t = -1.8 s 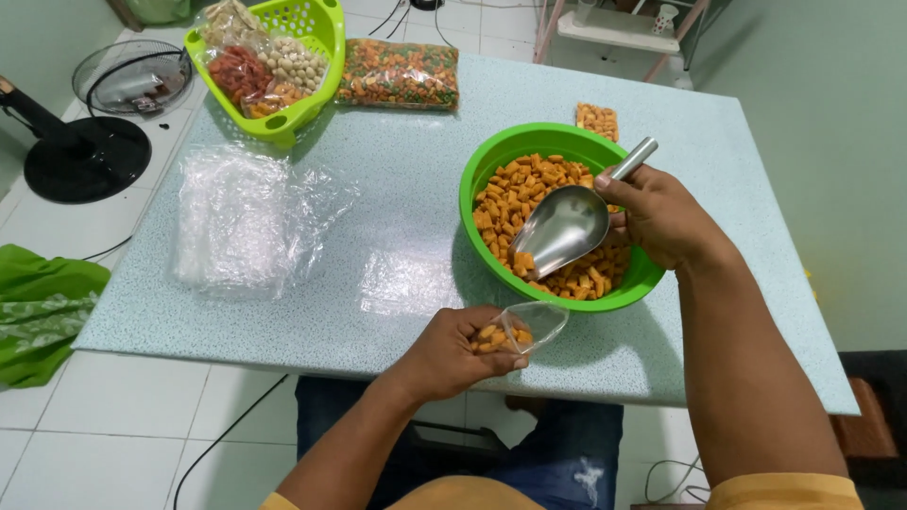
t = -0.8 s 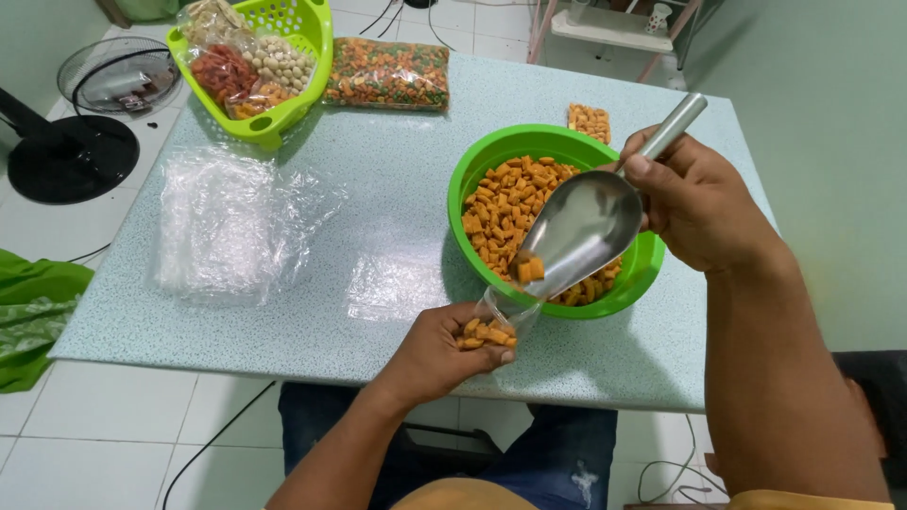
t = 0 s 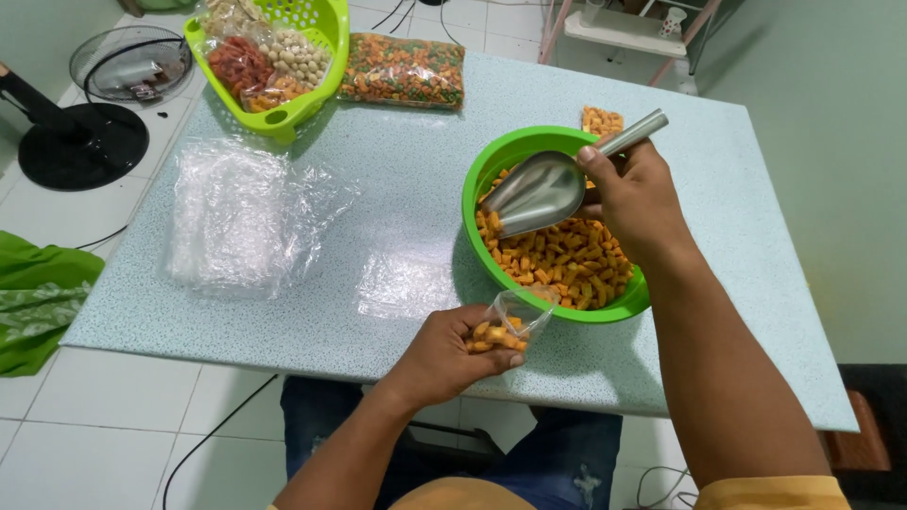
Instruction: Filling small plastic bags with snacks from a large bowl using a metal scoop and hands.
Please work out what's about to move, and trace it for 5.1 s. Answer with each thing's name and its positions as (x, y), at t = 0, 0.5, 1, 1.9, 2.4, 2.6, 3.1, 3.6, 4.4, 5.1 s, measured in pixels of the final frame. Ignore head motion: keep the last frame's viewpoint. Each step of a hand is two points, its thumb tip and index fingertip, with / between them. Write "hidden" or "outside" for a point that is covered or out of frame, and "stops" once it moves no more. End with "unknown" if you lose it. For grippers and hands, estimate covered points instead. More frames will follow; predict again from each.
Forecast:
metal scoop: (554, 184) (555, 185) (549, 196) (618, 199) (585, 205) (588, 214) (590, 227) (580, 220) (575, 228) (602, 192)
right hand: (591, 151)/(592, 150) (596, 151)/(596, 151) (579, 155)/(580, 156) (669, 150)/(665, 142) (623, 161)/(627, 163) (622, 176)/(625, 175) (615, 182)/(616, 184) (603, 178)/(602, 183) (594, 179)/(586, 187) (642, 146)/(649, 140)

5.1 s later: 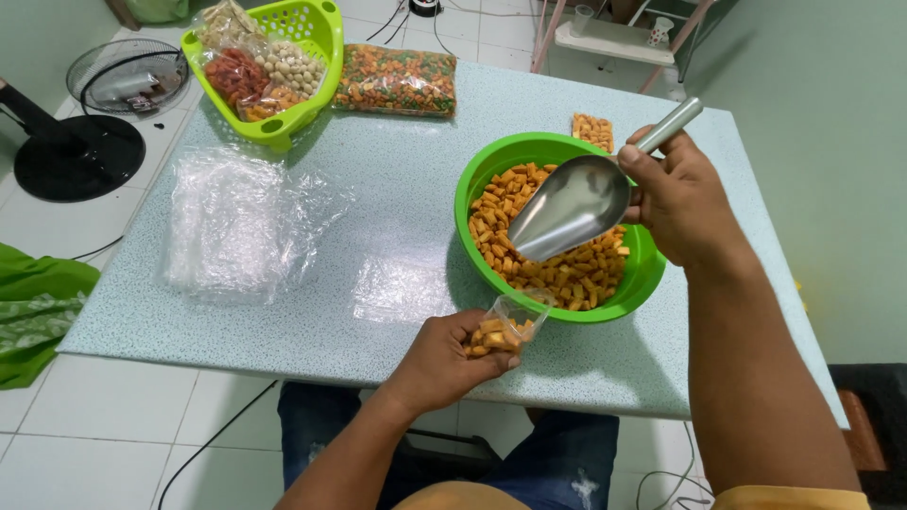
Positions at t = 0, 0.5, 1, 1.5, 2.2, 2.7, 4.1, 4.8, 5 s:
metal scoop: (587, 195) (570, 209) (561, 199) (569, 202) (597, 212) (556, 203) (590, 216) (545, 195) (545, 207)
right hand: (624, 151)/(631, 144) (606, 166)/(611, 166) (591, 162)/(599, 160) (599, 167)/(598, 170) (639, 164)/(640, 149) (585, 165)/(592, 165) (629, 164)/(635, 151) (580, 156)/(587, 151) (575, 166)/(581, 161)

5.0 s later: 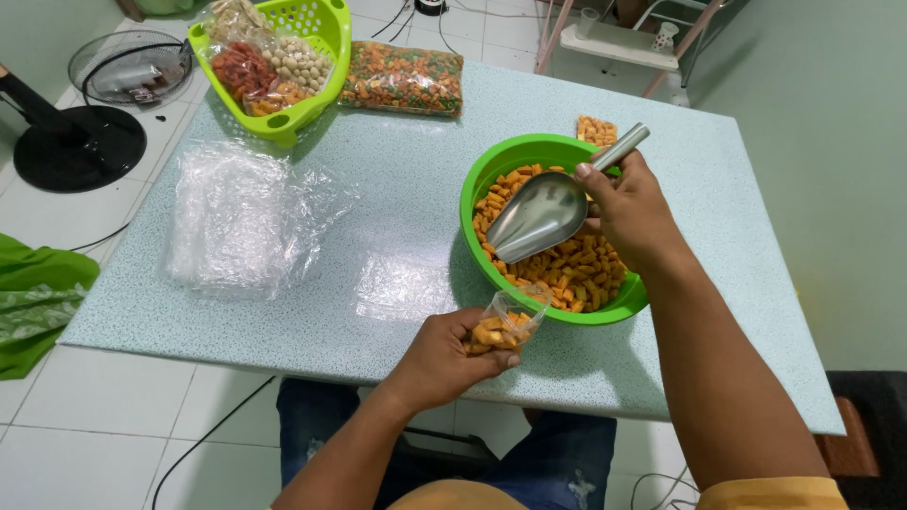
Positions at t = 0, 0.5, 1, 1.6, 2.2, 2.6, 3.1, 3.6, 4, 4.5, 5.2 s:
metal scoop: (553, 207) (543, 194) (542, 201) (581, 204) (584, 207) (571, 222) (570, 227) (570, 228) (582, 219) (614, 208) (562, 223)
right hand: (585, 166)/(590, 162) (570, 161)/(579, 161) (572, 163)/(576, 164) (623, 168)/(614, 172) (618, 165)/(626, 163) (596, 183)/(605, 172) (599, 184)/(601, 182) (592, 178)/(590, 180) (610, 180)/(607, 181) (662, 162)/(667, 149) (594, 180)/(597, 177)

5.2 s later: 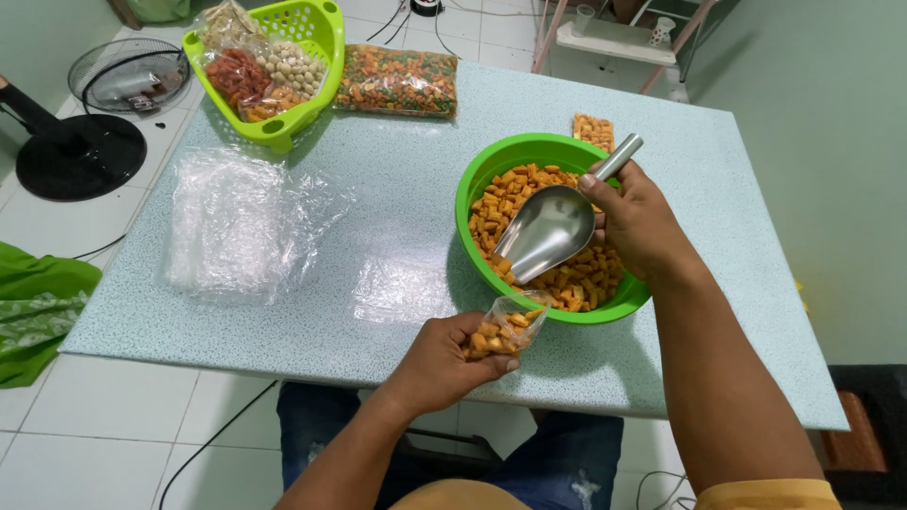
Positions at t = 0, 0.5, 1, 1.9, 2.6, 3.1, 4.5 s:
metal scoop: (557, 222) (560, 229) (560, 229) (558, 225) (571, 208) (562, 221) (565, 218)
right hand: (587, 179)/(590, 175) (583, 180)/(583, 181) (581, 181)/(583, 182) (583, 180)/(586, 180) (604, 172)/(611, 169) (585, 181)/(588, 182) (596, 177)/(602, 175)

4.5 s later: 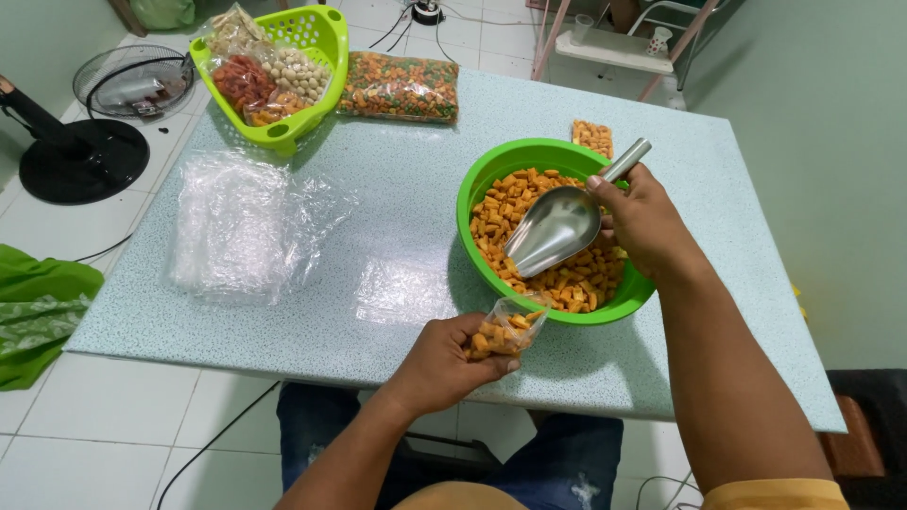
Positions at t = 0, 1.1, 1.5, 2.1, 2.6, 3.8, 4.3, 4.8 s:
metal scoop: (565, 221) (564, 233) (549, 221) (550, 216) (596, 218) (547, 213) (541, 215) (537, 207)
right hand: (596, 180)/(602, 179) (584, 187)/(584, 187) (576, 178)/(577, 181) (578, 175)/(576, 178) (635, 172)/(630, 170) (579, 173)/(587, 171) (575, 176)/(584, 173) (570, 171)/(575, 169)

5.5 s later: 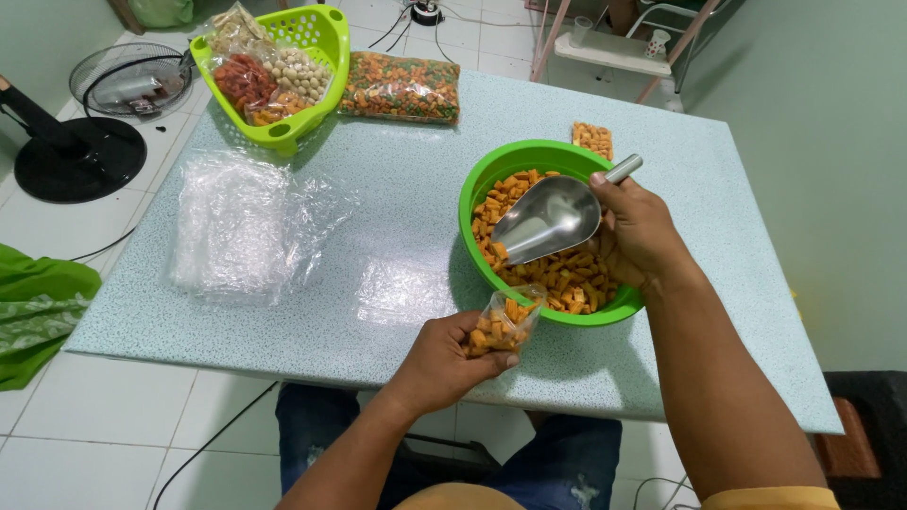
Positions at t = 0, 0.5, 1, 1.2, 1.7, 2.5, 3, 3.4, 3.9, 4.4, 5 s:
metal scoop: (560, 214) (611, 210) (587, 254) stops
small clear plastic bag of orange snacks: (503, 323) (503, 322) (504, 332) (511, 336) (525, 405) (552, 382) (556, 367) (523, 336) (515, 336) (530, 325) (544, 423)
left hand: (517, 354)/(515, 335) (516, 360)/(514, 333) (515, 367)/(516, 340) (520, 372)/(520, 343) (535, 430)/(533, 420) (546, 430)/(559, 351) (567, 409)/(573, 384) (546, 378)/(547, 343) (545, 374)/(542, 348) (562, 368)/(555, 333) (520, 444)/(543, 403)
right hand: (598, 180)/(588, 181) (655, 193)/(680, 172) (628, 310)/(659, 261) (693, 366)/(715, 358) (540, 424)/(549, 402) (567, 404)/(573, 377) (564, 363)/(582, 336) (546, 399)/(553, 376) (567, 387)/(560, 382) (480, 419)/(480, 442) (589, 416)/(579, 371)

